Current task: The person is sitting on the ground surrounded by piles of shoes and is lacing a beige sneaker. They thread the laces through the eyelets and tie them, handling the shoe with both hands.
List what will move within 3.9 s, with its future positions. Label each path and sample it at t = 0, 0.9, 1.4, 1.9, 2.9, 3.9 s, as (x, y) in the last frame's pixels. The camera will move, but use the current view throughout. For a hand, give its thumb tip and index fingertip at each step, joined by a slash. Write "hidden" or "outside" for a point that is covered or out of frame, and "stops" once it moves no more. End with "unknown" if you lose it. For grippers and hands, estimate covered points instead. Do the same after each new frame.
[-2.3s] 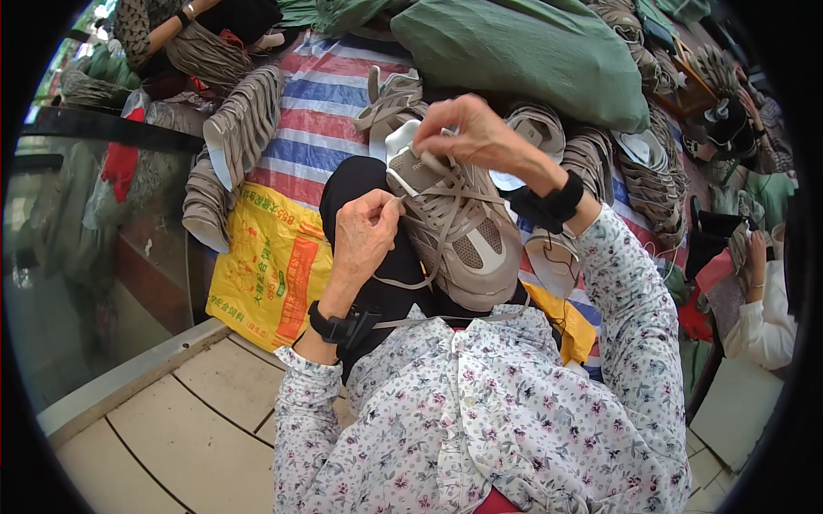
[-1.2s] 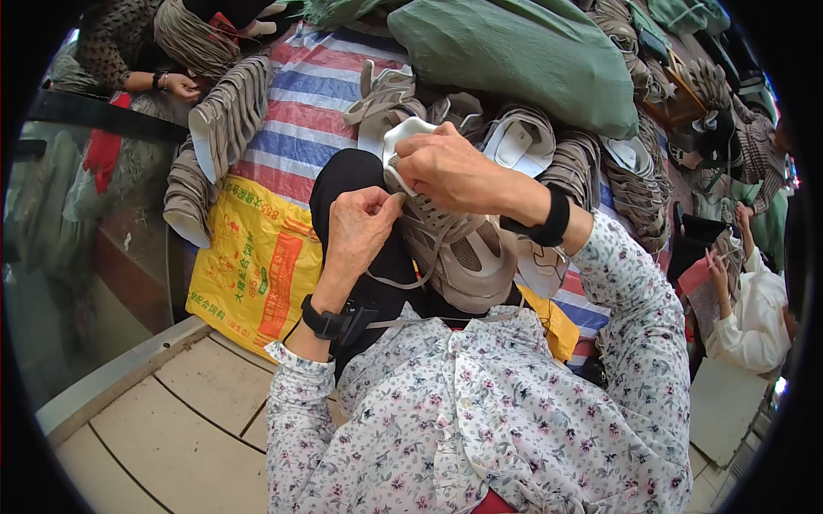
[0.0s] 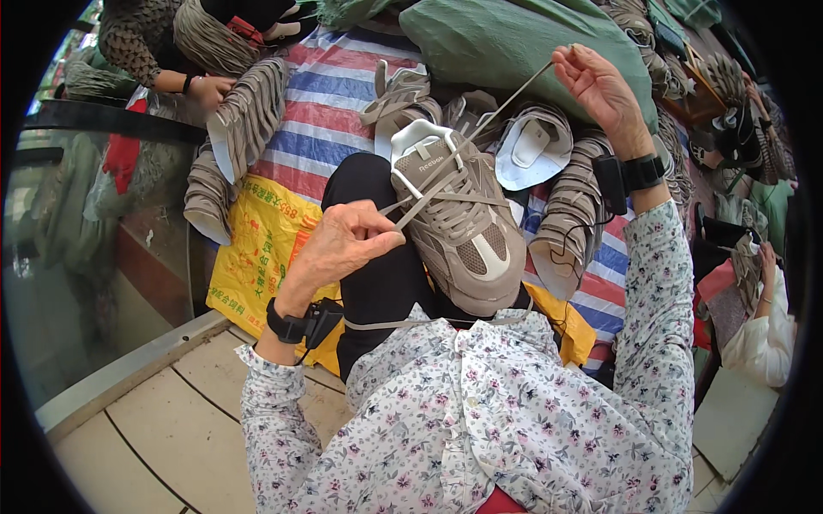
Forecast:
nested stack of beige sneaker uppers: (460, 221) (470, 230) (460, 235) (462, 243) (461, 222) (460, 221)
flat beige shoelace: (447, 193) (460, 204) (448, 208) (443, 222) (442, 193) (433, 186)
left hand: (396, 240)/(395, 237) (444, 165)/(445, 153) (443, 173)/(448, 162) (445, 166)/(442, 166) (237, 227)/(238, 224) (193, 232)/(192, 227)
right hand: (584, 49)/(571, 49) (483, 153)/(480, 152) (468, 171)/(468, 174) (457, 209)/(462, 194) (475, 146)/(470, 147) (465, 176)/(469, 171)

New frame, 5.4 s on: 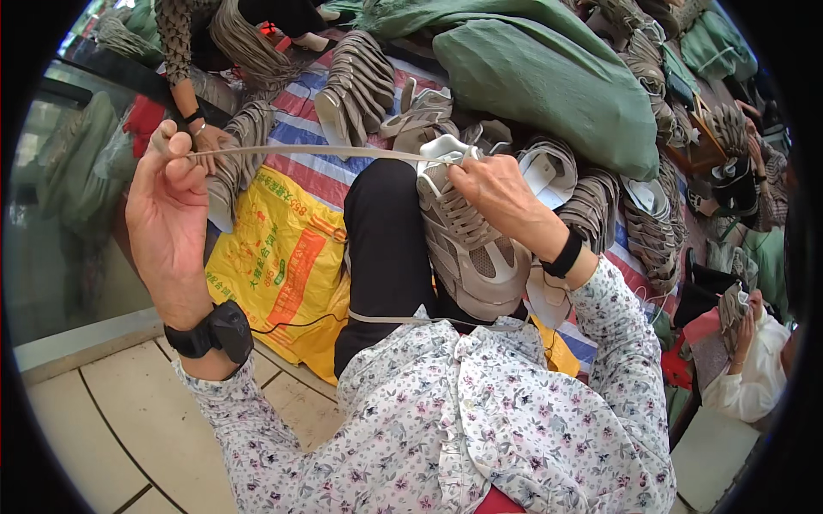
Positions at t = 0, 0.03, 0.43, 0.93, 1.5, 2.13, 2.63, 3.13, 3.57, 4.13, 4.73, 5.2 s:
flat beige shoelace: (444, 193) (444, 193) (447, 198) (460, 205) (434, 198) (465, 205) (461, 213) (468, 208) (466, 211) (463, 214) (464, 215) (472, 201)
left hand: (152, 153)/(173, 115) (149, 155)/(172, 116) (213, 333)/(234, 261) (334, 240)/(353, 259) (196, 200)/(213, 200) (413, 195)/(416, 207) (416, 193)/(417, 208) (424, 193)/(417, 200) (421, 196)/(417, 206) (420, 195)/(417, 201) (423, 190)/(421, 183) (448, 192)/(444, 188)
right hand: (472, 185)/(468, 177) (471, 184)/(466, 176) (459, 191)/(458, 186) (486, 212)/(475, 203) (453, 211)/(453, 207) (658, 196)/(649, 189) (611, 206)/(601, 205) (511, 176)/(506, 176) (495, 172)/(488, 171) (470, 169)/(469, 163) (467, 169)/(470, 166) (525, 117)/(521, 125)

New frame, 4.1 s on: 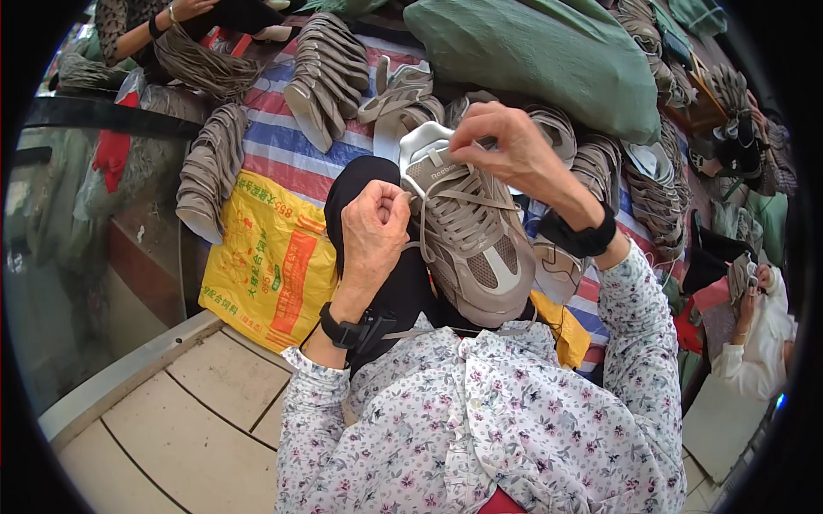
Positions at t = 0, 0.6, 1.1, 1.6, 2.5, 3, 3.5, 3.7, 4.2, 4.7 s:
left hand: (405, 194)/(403, 199) (406, 190)/(404, 182) (435, 189)/(429, 186) (415, 201)/(429, 193) (458, 171)/(461, 163) (445, 156)/(443, 156) (308, 177)/(310, 173) (248, 224)/(247, 219) (235, 261)/(235, 258) (368, 145)/(366, 131)
right hand: (458, 161)/(456, 153) (454, 160)/(457, 156) (517, 96)/(513, 104) (584, 63)/(570, 62) (480, 200)/(480, 187) (476, 184)/(472, 173) (482, 164)/(480, 163) (488, 160)/(484, 163) (490, 151)/(480, 149) (521, 219)/(515, 208)

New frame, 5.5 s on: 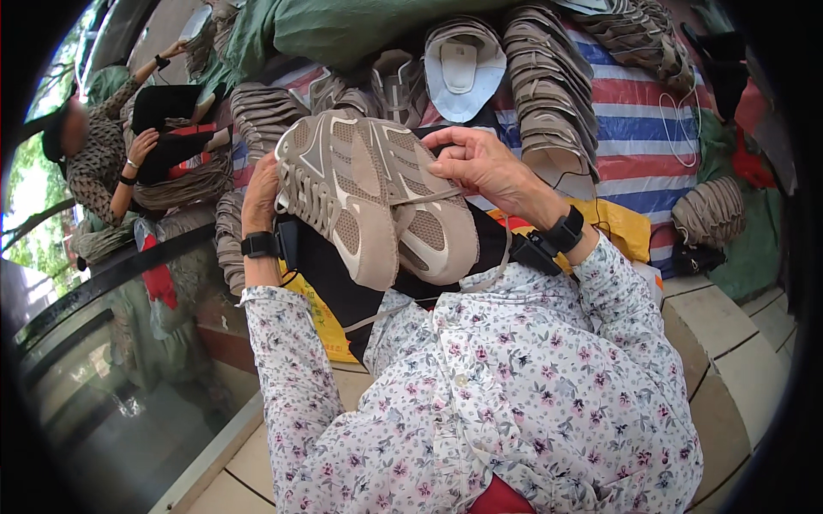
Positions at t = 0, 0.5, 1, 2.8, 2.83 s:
nested stack of beige sneaker uppers: (373, 195) (383, 193) (450, 179) (467, 76) (467, 76)
flat beige shoelace: (309, 199) (327, 197) (314, 199) hidden hidden
left hand: (293, 159)/(301, 147) (307, 157)/(302, 151) (311, 165)/(286, 115) (270, 195)/(276, 177) (265, 188)/(272, 169)
right hand: (431, 168)/(423, 149) (437, 167)/(431, 155) (428, 134)/(412, 126) (493, 83)/(491, 80) (475, 84)/(471, 84)

